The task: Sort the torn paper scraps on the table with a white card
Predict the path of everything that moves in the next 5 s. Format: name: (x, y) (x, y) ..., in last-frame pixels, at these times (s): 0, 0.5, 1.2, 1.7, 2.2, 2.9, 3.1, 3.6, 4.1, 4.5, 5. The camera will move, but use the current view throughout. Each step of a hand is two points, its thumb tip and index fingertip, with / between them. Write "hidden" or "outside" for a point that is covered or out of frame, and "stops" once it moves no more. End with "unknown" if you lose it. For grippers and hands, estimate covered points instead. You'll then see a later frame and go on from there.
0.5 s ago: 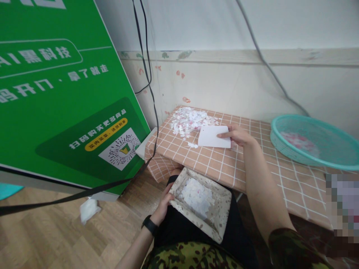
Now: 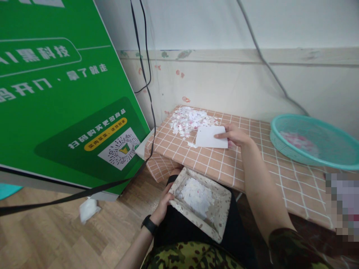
white card: (211, 137) (211, 137) (212, 135) (205, 139) (202, 139) (197, 142) (199, 142) (198, 143) (194, 138) (209, 131) (203, 134)
rectangular fabric-lined wicker tray: (200, 203) (200, 203) (200, 203) (200, 203) (191, 194) (185, 190) stops
small clump of white paper scraps: (192, 145) (192, 145) (192, 145) (191, 150) (191, 152) (189, 154) (189, 154) (189, 154) hidden hidden hidden
left hand: (173, 196)/(177, 183) (172, 196)/(177, 183) (172, 196)/(177, 183) (173, 196)/(177, 184) (166, 190)/(169, 183) (159, 183)/(161, 181) unknown
right hand: (215, 137)/(215, 137) (216, 137)/(216, 136) (216, 136)/(217, 134) (211, 139)/(212, 138) (207, 141)/(205, 137) (204, 144)/(197, 136) (205, 145)/(200, 137) (204, 146)/(198, 135) (202, 141)/(198, 135) (211, 132)/(213, 129) (207, 134)/(209, 132)

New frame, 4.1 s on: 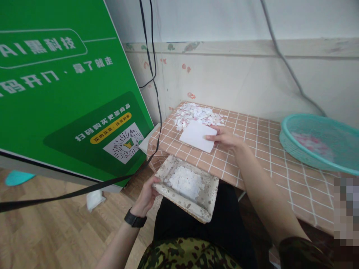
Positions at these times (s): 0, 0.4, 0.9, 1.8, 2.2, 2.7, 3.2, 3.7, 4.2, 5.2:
white card: (198, 136) (214, 129) (208, 132) (181, 145) (228, 139) (240, 128) (240, 130) (204, 130) (201, 130) (199, 131)
rectangular fabric-lined wicker tray: (187, 188) (187, 188) (186, 188) (201, 203) (202, 200) (201, 199) (202, 200) stops
left hand: (160, 180)/(162, 179) (160, 181)/(162, 179) (159, 181)/(161, 181) (176, 192)/(181, 184) (176, 191)/(180, 181) (176, 190)/(180, 180) (176, 190)/(180, 181) stops
right hand: (206, 139)/(202, 133) (216, 130)/(218, 127) (211, 132)/(214, 130) (188, 149)/(187, 145) (232, 141)/(234, 137) (249, 131)/(248, 132) (245, 133)/(244, 133) (209, 130)/(208, 130) (207, 131)/(204, 130) (204, 132)/(198, 131)

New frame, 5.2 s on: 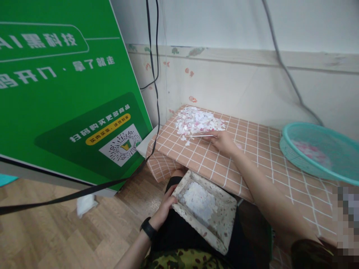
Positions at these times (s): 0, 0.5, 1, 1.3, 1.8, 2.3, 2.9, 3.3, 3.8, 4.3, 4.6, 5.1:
white card: (201, 136) (207, 138) (205, 136) (207, 134) (207, 135) (208, 137) (207, 135) (205, 136) (206, 138) (202, 140) (197, 142) (197, 143)
right hand: (207, 137)/(201, 135) (212, 139)/(210, 138) (211, 139)/(208, 138) (212, 136)/(211, 137) (213, 136)/(213, 138) (215, 138)/(213, 138) (213, 136)/(212, 139) (211, 137)/(209, 138) (213, 140)/(212, 141) (209, 142)/(205, 142) (204, 143)/(197, 142) (203, 144)/(198, 144)

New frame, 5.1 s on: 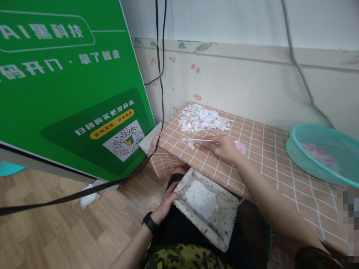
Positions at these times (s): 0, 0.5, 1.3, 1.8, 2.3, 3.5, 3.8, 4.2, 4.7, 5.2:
white card: (201, 140) (196, 139) (200, 138) (202, 134) (199, 137) (207, 141) (205, 144) (212, 139) (203, 149) (207, 151)
rectangular fabric-lined wicker tray: (206, 208) (206, 208) (206, 208) (206, 208) (206, 208) (207, 208) (206, 208) (203, 204) (184, 191) (183, 189)
small clump of white paper scraps: (191, 144) (192, 145) (189, 144) (188, 144) (188, 144) (191, 147) (192, 148) (194, 150) (192, 153) (191, 158)
left hand: (178, 197)/(183, 185) (177, 197)/(183, 185) (177, 197)/(183, 184) (177, 197)/(183, 185) (177, 197)/(183, 185) (177, 197)/(183, 184) (177, 197)/(183, 184) (174, 194)/(180, 183) (158, 181)/(162, 175) (156, 179)/(160, 178)
right hand: (207, 142)/(202, 142) (207, 140)/(197, 138) (207, 139)/(200, 139) (208, 137)/(203, 137) (207, 139)/(201, 137) (215, 140)/(207, 142) (212, 145)/(206, 144) (219, 142)/(217, 142) (212, 155)/(206, 152) (214, 158)/(210, 150)

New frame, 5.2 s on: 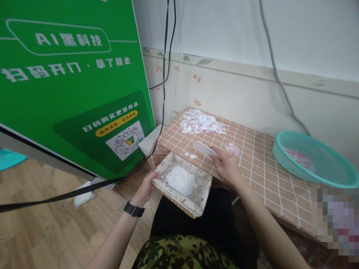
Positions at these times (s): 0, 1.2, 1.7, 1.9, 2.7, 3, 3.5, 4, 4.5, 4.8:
white card: (206, 150) (194, 156) (194, 161) (196, 157) (179, 141) (188, 140) (211, 139) (191, 137) (199, 135) (216, 138)
rectangular fabric-lined wicker tray: (183, 184) (182, 184) (182, 184) (182, 184) (181, 185) (181, 186) (191, 195) (203, 205) stops
small clump of white paper scraps: (191, 156) (189, 156) (183, 164) hidden hidden hidden hidden hidden hidden hidden
left hand: (159, 174)/(162, 174) (159, 173)/(161, 173) (159, 173)/(161, 173) (159, 173)/(162, 172) (159, 175)/(162, 173) (160, 176)/(162, 173) (168, 183)/(170, 182) (181, 191)/(185, 185) stops
right hand: (212, 157)/(208, 149) (205, 165)/(198, 157) (203, 164)/(197, 157) (203, 164)/(198, 156) (179, 148)/(176, 140) (188, 149)/(186, 140) (214, 151)/(213, 141) (195, 151)/(191, 140) (202, 146)/(199, 136) (218, 144)/(217, 137)

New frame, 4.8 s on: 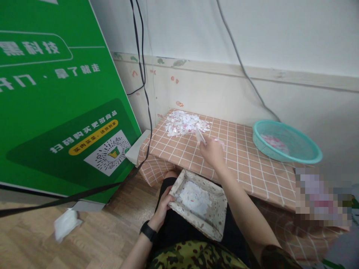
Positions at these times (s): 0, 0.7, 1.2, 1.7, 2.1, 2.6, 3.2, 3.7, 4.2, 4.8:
white card: (201, 137) (205, 128) (207, 126) (205, 128) (199, 131) (196, 130) (195, 130) (195, 131) (208, 128) (204, 132)
right hand: (203, 142)/(202, 136) (212, 130)/(209, 131) (212, 128)/(209, 127) (210, 129)/(206, 128) (204, 132)/(200, 131) (202, 132)/(197, 131) (200, 132)/(195, 130) (201, 132)/(196, 130) (213, 129)/(209, 127) (210, 132)/(205, 130)

